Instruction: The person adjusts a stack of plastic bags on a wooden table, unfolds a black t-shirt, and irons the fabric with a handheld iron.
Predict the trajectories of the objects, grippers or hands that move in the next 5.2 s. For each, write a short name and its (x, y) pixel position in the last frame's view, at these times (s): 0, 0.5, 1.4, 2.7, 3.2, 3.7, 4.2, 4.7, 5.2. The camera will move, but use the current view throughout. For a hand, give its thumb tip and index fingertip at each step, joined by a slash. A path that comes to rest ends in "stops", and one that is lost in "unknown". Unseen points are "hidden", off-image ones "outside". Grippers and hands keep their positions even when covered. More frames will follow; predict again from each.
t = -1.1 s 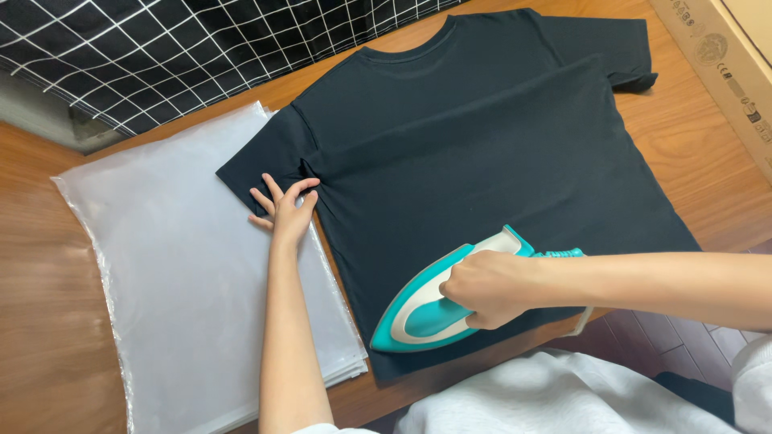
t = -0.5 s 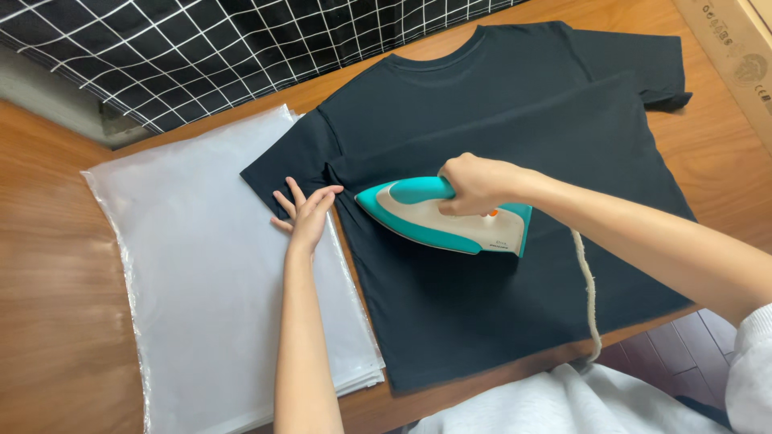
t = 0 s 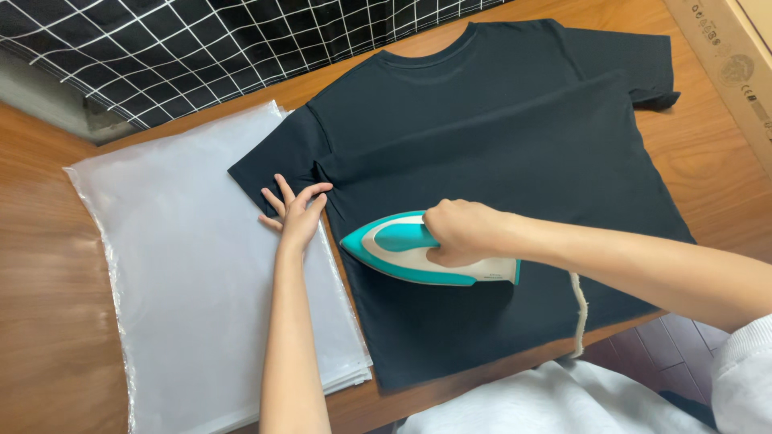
teal and white iron: (432, 250) (457, 296) (441, 194) (489, 178) (502, 220) (528, 288) (529, 175) (545, 223) (570, 267)
left hand: (324, 195)/(327, 183) (323, 194)/(328, 182) (327, 200)/(327, 185) (368, 196)/(379, 182) (395, 209)/(387, 182) (397, 209)/(388, 182) (413, 189)/(418, 171) (438, 198)/(433, 171) (440, 199)/(432, 172)
right hand: (434, 250)/(448, 241) (472, 313)/(476, 299) (445, 187)/(452, 177) (499, 172)/(503, 160) (516, 221)/(521, 206) (556, 303)/(545, 282) (540, 169)/(544, 157) (569, 234)/(567, 216) (608, 282)/(586, 264)

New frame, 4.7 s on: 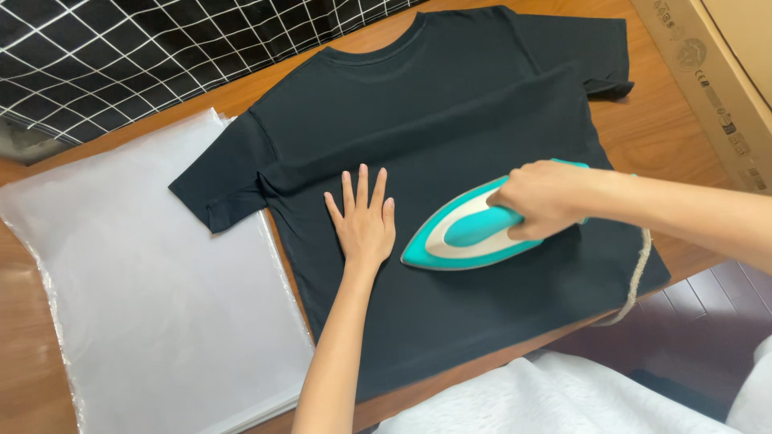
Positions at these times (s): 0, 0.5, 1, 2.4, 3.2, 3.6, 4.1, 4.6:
teal and white iron: (492, 222) (519, 266) (504, 152) (537, 141) (600, 243) (534, 261) (460, 254) (599, 195)
left hand: (388, 199)/(383, 171) (391, 199)/(383, 172) (407, 196)/(403, 165) (414, 194)/(409, 165) (409, 191)/(405, 165) (379, 214)/(370, 188) (367, 229)/(350, 201) (369, 229)/(350, 201)
right hand: (515, 233)/(515, 213) (554, 280)/(535, 262) (523, 148)/(525, 136) (570, 138)/(566, 129) (636, 261)/(633, 246) (534, 263)/(547, 271) (445, 237)/(442, 237) (601, 153)/(593, 161)

